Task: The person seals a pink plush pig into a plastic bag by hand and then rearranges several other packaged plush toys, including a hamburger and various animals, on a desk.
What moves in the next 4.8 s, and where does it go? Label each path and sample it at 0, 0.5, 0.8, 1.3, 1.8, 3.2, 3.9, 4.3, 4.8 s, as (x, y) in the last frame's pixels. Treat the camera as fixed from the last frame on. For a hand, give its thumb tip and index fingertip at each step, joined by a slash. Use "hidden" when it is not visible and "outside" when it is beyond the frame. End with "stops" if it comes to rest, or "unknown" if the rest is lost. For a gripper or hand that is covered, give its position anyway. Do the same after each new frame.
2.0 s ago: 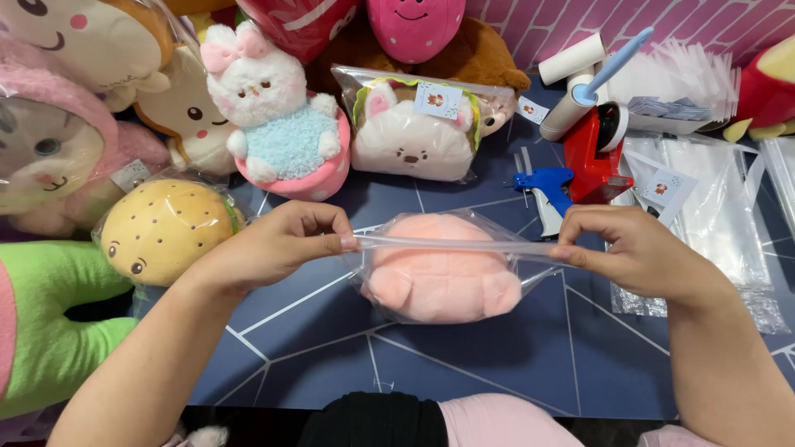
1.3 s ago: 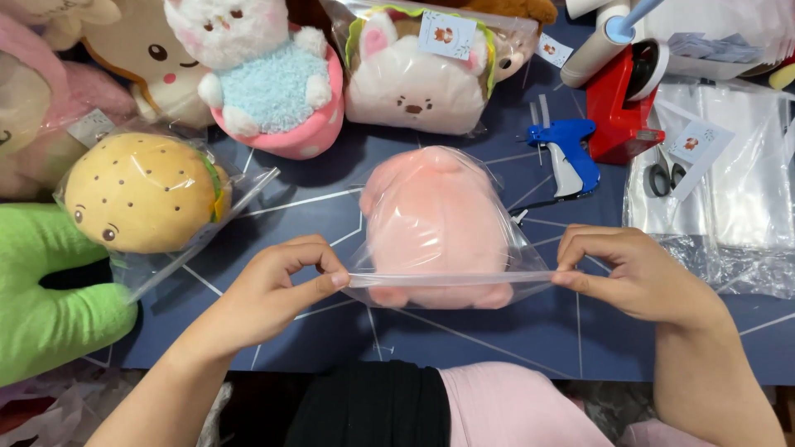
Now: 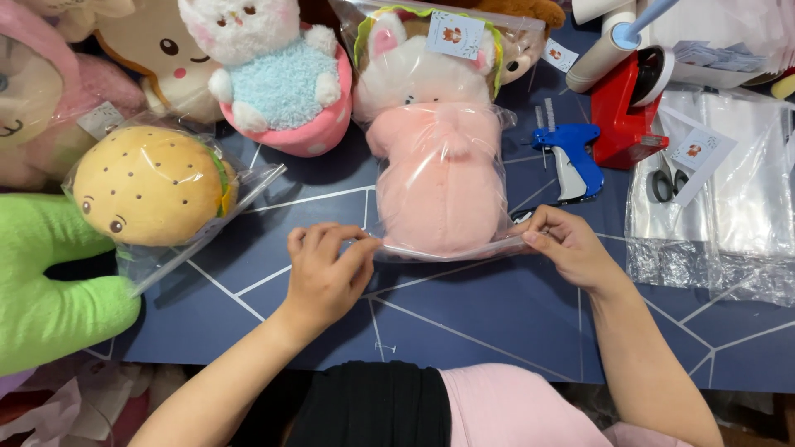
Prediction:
pink plush pig in clear plastic bag: (439, 181) (444, 179) (445, 177) (450, 175) stops
left hand: (366, 248)/(375, 245) (411, 256)/(412, 249) (407, 245)/(417, 246) (414, 245)/(452, 251) (412, 249)/(452, 250) (415, 248)/(452, 247) (406, 244)/(460, 245) stops
right hand: (524, 232)/(528, 241) (531, 237)/(532, 245) (535, 245)/(537, 248) (551, 242)/(546, 242) (542, 235)/(533, 234) (551, 252)/(553, 250) (680, 148)/(677, 152) (661, 123)/(649, 133) (657, 129)/(656, 133)

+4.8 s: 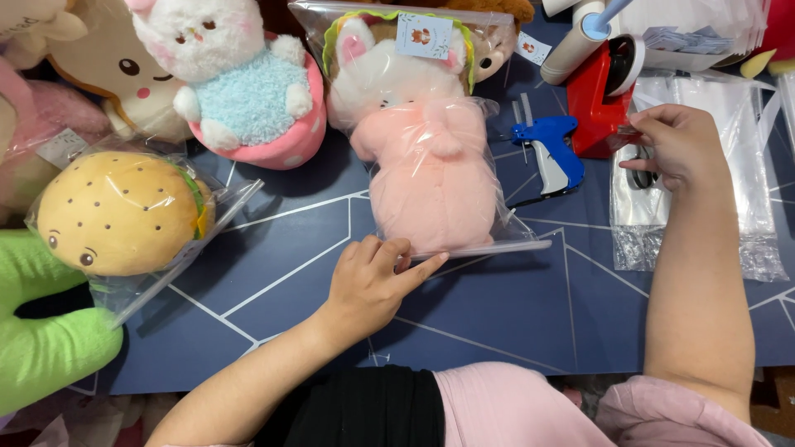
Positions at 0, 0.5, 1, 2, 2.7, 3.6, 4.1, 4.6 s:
left hand: (389, 258)/(442, 253) (387, 259)/(442, 252) (386, 259)/(442, 253) (388, 257)/(441, 251) (389, 255)/(444, 250) (402, 256)/(442, 252) stops
right hand: (632, 119)/(631, 123) (633, 112)/(638, 117) (636, 126)/(635, 129) (623, 141)/(622, 146) (613, 153)/(611, 155) (525, 249)/(527, 246) (520, 242)/(524, 238) (512, 240)/(524, 231)

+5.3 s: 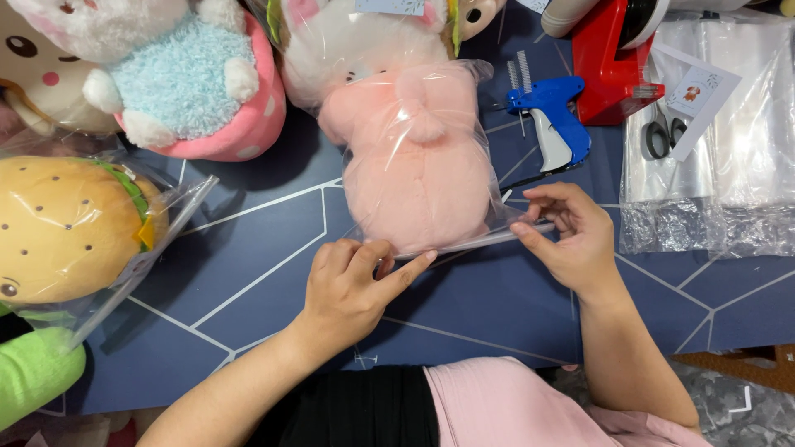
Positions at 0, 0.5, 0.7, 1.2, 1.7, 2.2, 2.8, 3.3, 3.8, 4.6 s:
pink plush pig in clear plastic bag: (415, 159) (416, 159) (416, 159) (415, 160) (413, 164) (410, 167) (413, 168) (436, 169) (435, 176) (437, 177)
left hand: (384, 260)/(429, 255) (386, 261)/(430, 254) (385, 260)/(431, 255) (375, 264)/(418, 260) (346, 278)/(387, 254) (341, 290)/(345, 223) (355, 293)/(351, 211) (402, 308)/(380, 244) (399, 316)/(372, 245) (406, 320)/(388, 260)
right hand: (514, 223)/(528, 193) (529, 210)/(527, 199) (544, 192)/(532, 192) (529, 237)/(535, 212) (536, 233)/(542, 223) (539, 232)/(544, 224) (541, 217)/(547, 213) (569, 196)/(565, 186) (664, 87)/(663, 87) (653, 74)/(652, 80)

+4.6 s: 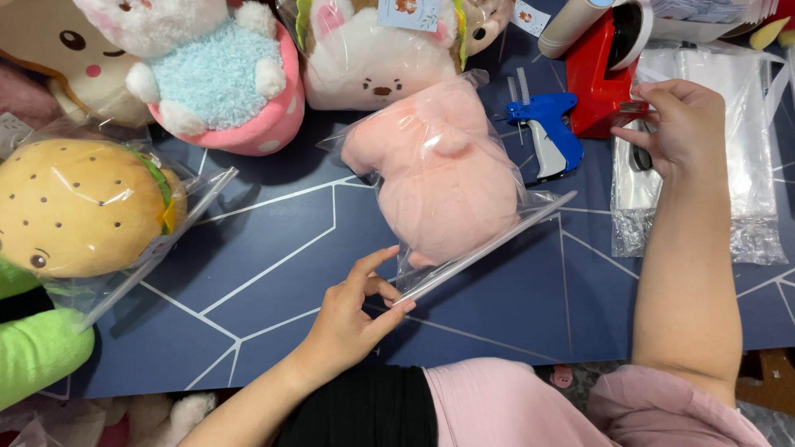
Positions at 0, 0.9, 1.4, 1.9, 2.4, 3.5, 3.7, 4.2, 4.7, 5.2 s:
left hand: (410, 306)/(394, 248) (414, 305)/(403, 254) (412, 305)/(403, 256) (411, 304)/(402, 255) (409, 304)/(404, 261) (408, 304)/(407, 286) (409, 302)/(409, 285) (408, 304)/(409, 287) (406, 304)/(406, 288) (362, 297)/(367, 277)
right hand: (637, 90)/(636, 94) (632, 114)/(629, 125) (622, 117)/(617, 125) (621, 118)/(620, 122) (653, 134)/(645, 148) (441, 279)/(436, 278) (439, 278)/(436, 276) (435, 277)/(450, 268) (430, 267)/(448, 269) (593, 206)/(600, 199)

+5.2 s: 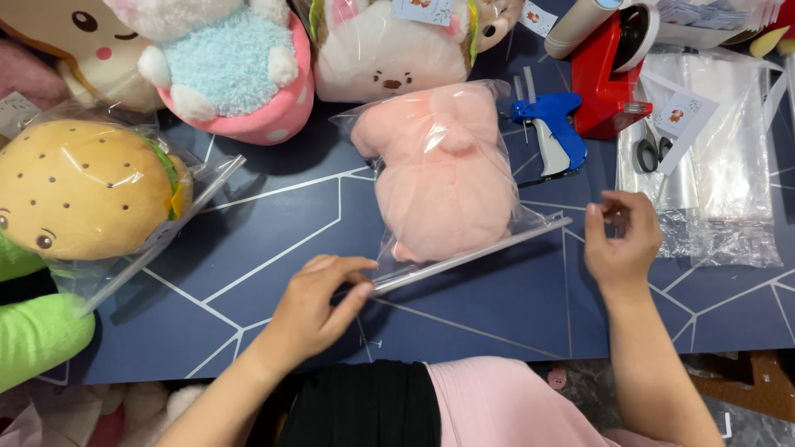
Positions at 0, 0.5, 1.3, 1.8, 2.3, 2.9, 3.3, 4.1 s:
pink plush pig in clear plastic bag: (442, 174) (443, 173) (438, 138) (436, 134) (444, 135) (442, 140) (449, 145) (426, 122)
left hand: (370, 287)/(374, 267) (402, 201)/(410, 158) (386, 183)/(372, 136) (372, 251)/(361, 175) (347, 225)/(367, 189) (343, 232)/(355, 195) (333, 208)/(335, 142) (311, 43)/(349, 37)
right hand: (597, 204)/(604, 197) (489, 208)/(513, 149) (489, 226)/(488, 159) (504, 218)/(508, 202) (519, 216)/(519, 215) (519, 229)/(514, 229) (543, 210)/(532, 193) (555, 46)/(553, 49)

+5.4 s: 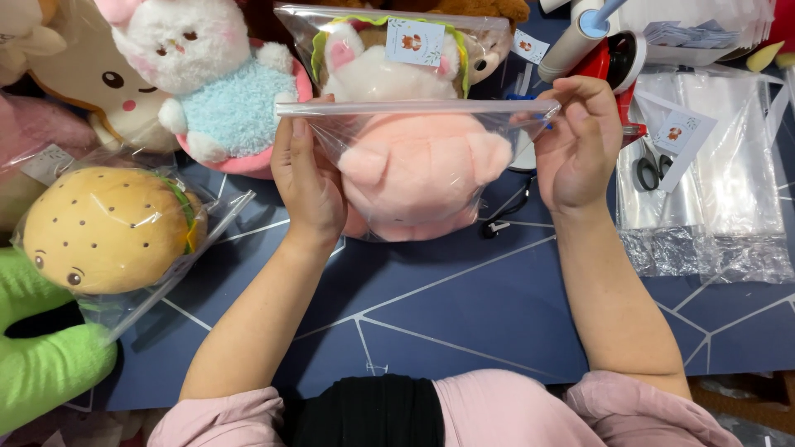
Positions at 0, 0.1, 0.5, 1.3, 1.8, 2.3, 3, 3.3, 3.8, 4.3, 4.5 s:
pink plush pig in clear plastic bag: (415, 171) (412, 176) (411, 177) (412, 184) stops
left hand: (298, 119)/(320, 97) (287, 128)/(308, 97) (288, 126)/(303, 114) (281, 111)/(279, 95) (296, 127)/(295, 113) (298, 124)/(298, 114) (298, 123)/(297, 115) (297, 121)/(297, 115) (297, 123)/(298, 106) (285, 158)/(305, 142) (280, 149)/(293, 142)
right hand: (576, 102)/(562, 86) (548, 118)/(545, 100) (561, 114)/(565, 93) (573, 108)/(578, 94) (550, 130)/(573, 113) (552, 139)/(561, 117) (553, 155)/(546, 136) (555, 141)/(548, 131) (563, 137)/(556, 144) (530, 157)/(520, 138) (542, 136)/(529, 126)

